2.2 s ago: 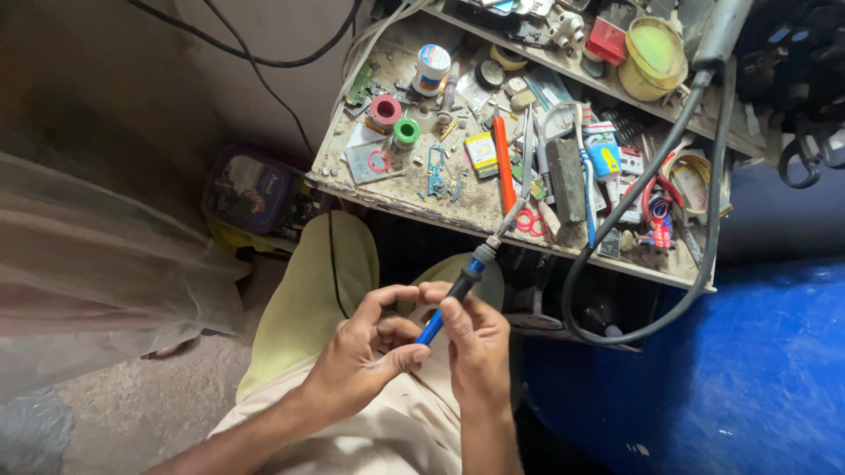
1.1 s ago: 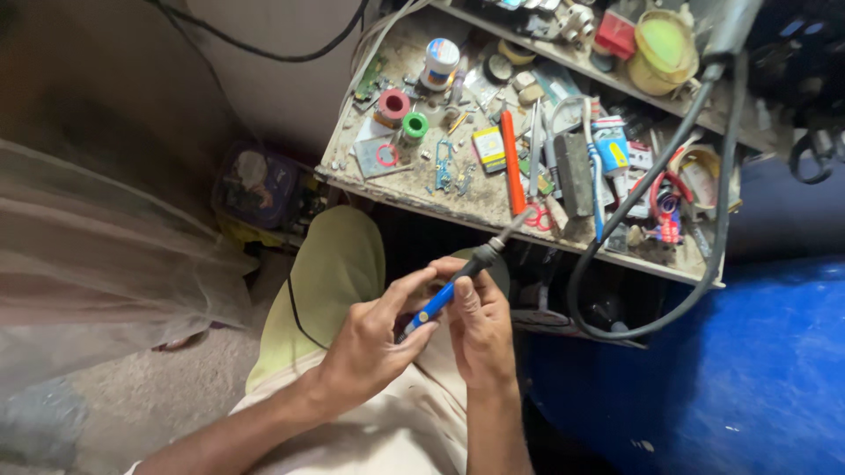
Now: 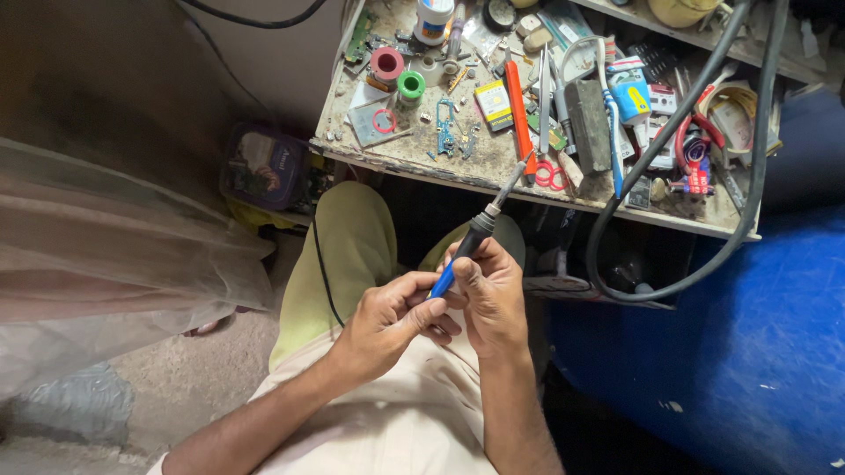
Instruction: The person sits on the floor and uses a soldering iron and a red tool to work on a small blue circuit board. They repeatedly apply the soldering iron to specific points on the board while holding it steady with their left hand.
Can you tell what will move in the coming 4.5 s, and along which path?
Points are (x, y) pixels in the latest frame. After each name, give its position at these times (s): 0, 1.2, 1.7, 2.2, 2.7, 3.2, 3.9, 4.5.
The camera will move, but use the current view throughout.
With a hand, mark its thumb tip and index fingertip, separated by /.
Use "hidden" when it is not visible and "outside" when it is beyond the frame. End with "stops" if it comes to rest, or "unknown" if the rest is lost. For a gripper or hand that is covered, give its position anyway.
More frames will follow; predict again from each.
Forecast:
blue-handled soldering iron: (469, 244) (458, 238) (430, 223) (420, 228) (422, 232) (410, 240) (382, 240) (382, 229)
orange-red utility knife: (519, 115) (519, 115) (519, 105) (547, 100) (530, 189) (525, 335) (535, 348) (526, 325)
left hand: (439, 303)/(454, 286) (434, 283)/(443, 267) (409, 260)/(423, 248) (410, 256)/(416, 250) (409, 256)/(419, 258) (398, 271)/(405, 261) (368, 275)/(380, 263) (370, 264)/(376, 252)
right hand: (460, 264)/(456, 252) (450, 258)/(439, 239) (529, 147)/(545, 132) (557, 149)/(561, 148) (551, 227)/(548, 199) (517, 354)/(518, 338) (522, 362)/(524, 351) (513, 335)/(514, 328)

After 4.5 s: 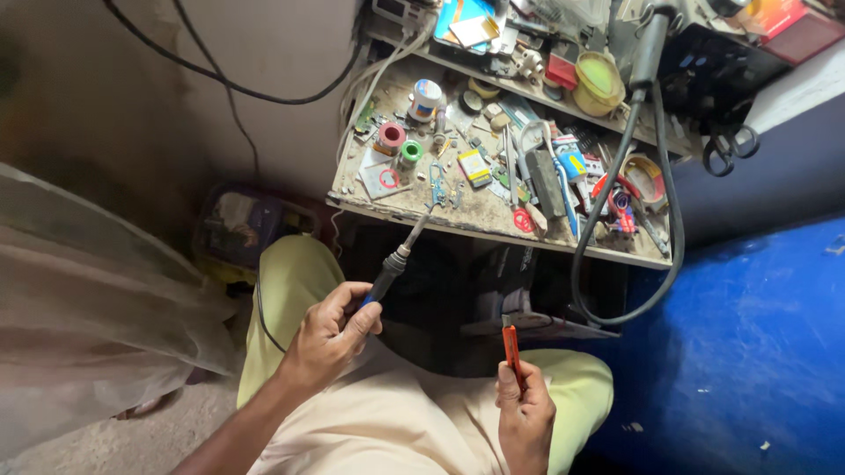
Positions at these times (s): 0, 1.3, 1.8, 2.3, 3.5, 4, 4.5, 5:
blue-handled soldering iron: (385, 278) (391, 283) (393, 281) (395, 280) (462, 292) (486, 315) (487, 313) (477, 316)
orange-red utility knife: (512, 359) (503, 356) (505, 357) (500, 358) (504, 301) (560, 281) stops
left hand: (378, 310)/(379, 300) (380, 314)/(384, 302) (383, 313)/(385, 299) (383, 312)/(386, 302) (449, 319)/(444, 303) (473, 340)/(470, 321) (471, 341)/(468, 318) (461, 343)/(461, 318)
right hand: (502, 370)/(500, 365) (493, 370)/(494, 367) (495, 369)/(496, 366) (491, 369)/(493, 368) (482, 321)/(481, 308) (537, 291)/(536, 286) stops

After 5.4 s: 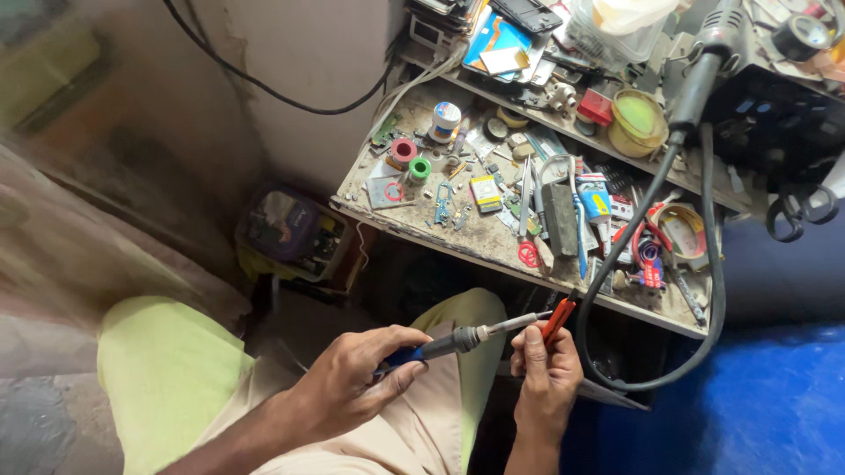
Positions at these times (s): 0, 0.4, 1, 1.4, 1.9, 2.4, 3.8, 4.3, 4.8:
blue-handled soldering iron: (444, 344) (437, 337) (429, 327) (425, 315) (420, 299) (416, 283) (417, 280) (410, 274) (398, 279)
orange-red utility knife: (556, 322) (553, 313) (554, 307) (554, 304) (554, 303) (526, 273) (512, 256) (526, 216) (512, 221)
left hand: (420, 369)/(426, 343) (412, 363)/(418, 335) (405, 353)/(411, 330) (404, 344)/(407, 318) (404, 329)/(403, 309) (403, 311)/(400, 295) (407, 305)/(404, 291) (402, 303)/(400, 286) (387, 313)/(388, 294)
right hand: (532, 331)/(531, 328) (528, 322)/(529, 319) (528, 317)/(528, 314) (528, 314)/(529, 309) (530, 312)/(528, 308) (519, 294)/(525, 273) (514, 268)/(515, 255) (521, 232)/(534, 201) (494, 133)/(509, 125)

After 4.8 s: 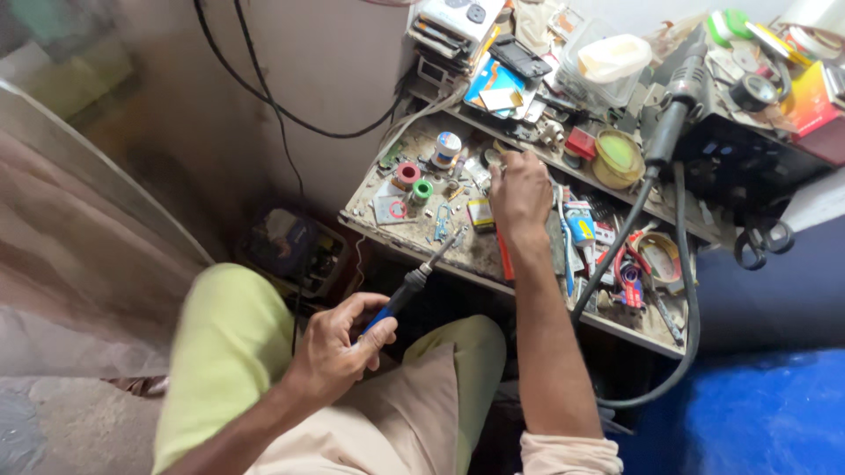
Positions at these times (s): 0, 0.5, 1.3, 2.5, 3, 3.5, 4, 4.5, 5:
blue-handled soldering iron: (401, 296) (400, 282) (395, 285) (383, 295) (385, 297) (387, 299) (413, 287) (419, 292) (419, 302)
orange-red utility knife: (504, 253) (504, 253) (504, 253) (504, 253) (504, 253) (504, 253) (504, 253) (522, 235) (506, 285)
small round black tin: (491, 158) (473, 170) (471, 180) stops
left hand: (391, 326)/(391, 309) (389, 310)/(390, 297) (383, 312)/(385, 299) (378, 312)/(374, 296) unknown
right hand: (491, 167)/(504, 160) (472, 179)/(495, 168) (495, 173)/(502, 168) (641, 147)/(644, 139) (804, 103)/(815, 96) (814, 117)/(827, 101) (534, 274)/(540, 265) (521, 248)/(528, 251) (517, 295)/(520, 273)

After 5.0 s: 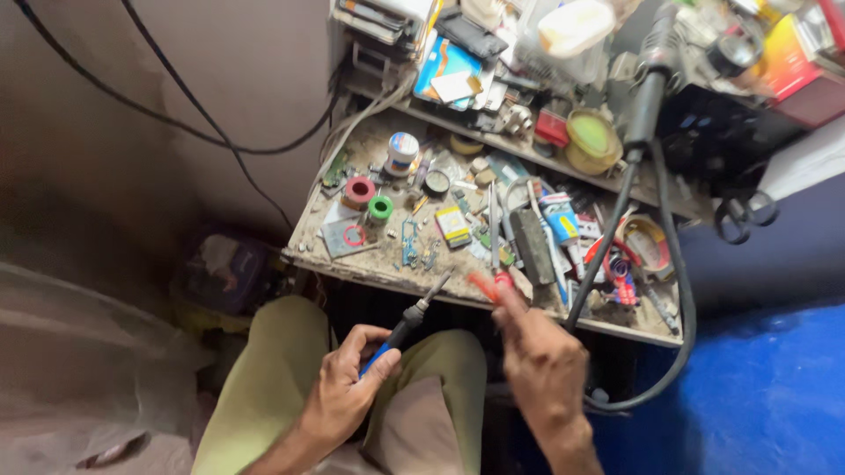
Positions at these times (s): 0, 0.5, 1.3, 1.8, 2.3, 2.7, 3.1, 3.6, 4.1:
orange-red utility knife: (491, 293) (515, 275) (488, 277) (499, 276) (497, 278) (499, 272) (497, 274) (490, 283) (503, 276)
left hand: (394, 355)/(389, 342) (397, 354)/(395, 341) (381, 336)/(403, 357) (381, 336)/(407, 356) (380, 339)/(407, 357) (385, 341)/(404, 350) (389, 341)/(405, 343) (386, 345)/(400, 332) (400, 360)/(401, 346)
right hand: (508, 310)/(508, 285) (516, 300)/(516, 269) (505, 294)/(505, 264) (509, 299)/(513, 268) stops

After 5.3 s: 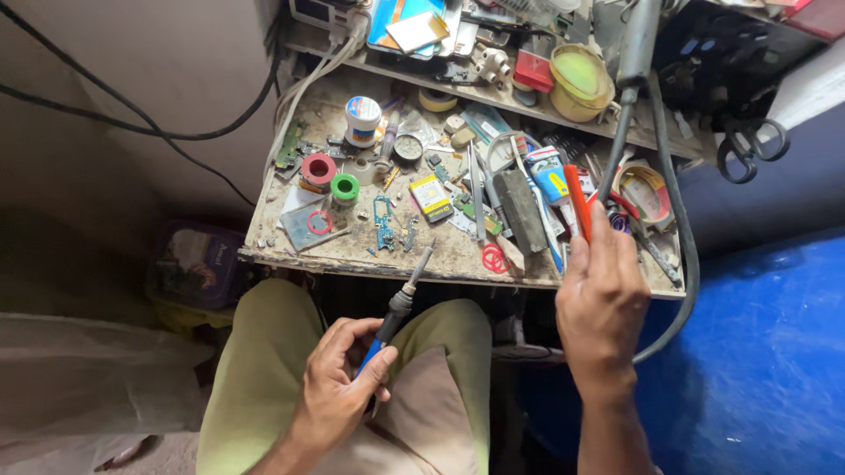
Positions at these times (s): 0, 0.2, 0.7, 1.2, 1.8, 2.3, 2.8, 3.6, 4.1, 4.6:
blue-handled soldering iron: (392, 322) (393, 322) (399, 315) (324, 290) (328, 228) (347, 216) (380, 145) (387, 143) (381, 141) (387, 146)
orange-red utility knife: (580, 206) (550, 183) (547, 211) (548, 192) (536, 200) (535, 195) (462, 140) (430, 138) (446, 137) (436, 140)
left hand: (391, 353)/(386, 331) (390, 353)/(390, 332) (399, 350)/(351, 282) (334, 322)/(320, 284) (344, 256)/(335, 243) (358, 247)/(351, 227) (395, 174)/(382, 154) (397, 174)/(382, 163) (394, 173)/(380, 161) (395, 176)/(378, 153)
right hand: (573, 242)/(593, 206) (557, 212)/(567, 178) (428, 323)/(418, 298) (557, 208)/(564, 201) (567, 193)/(568, 170) (534, 208)/(545, 192) (469, 148)/(472, 143) (433, 147)/(440, 141) (454, 149)/(457, 138) (440, 152)/(447, 140)

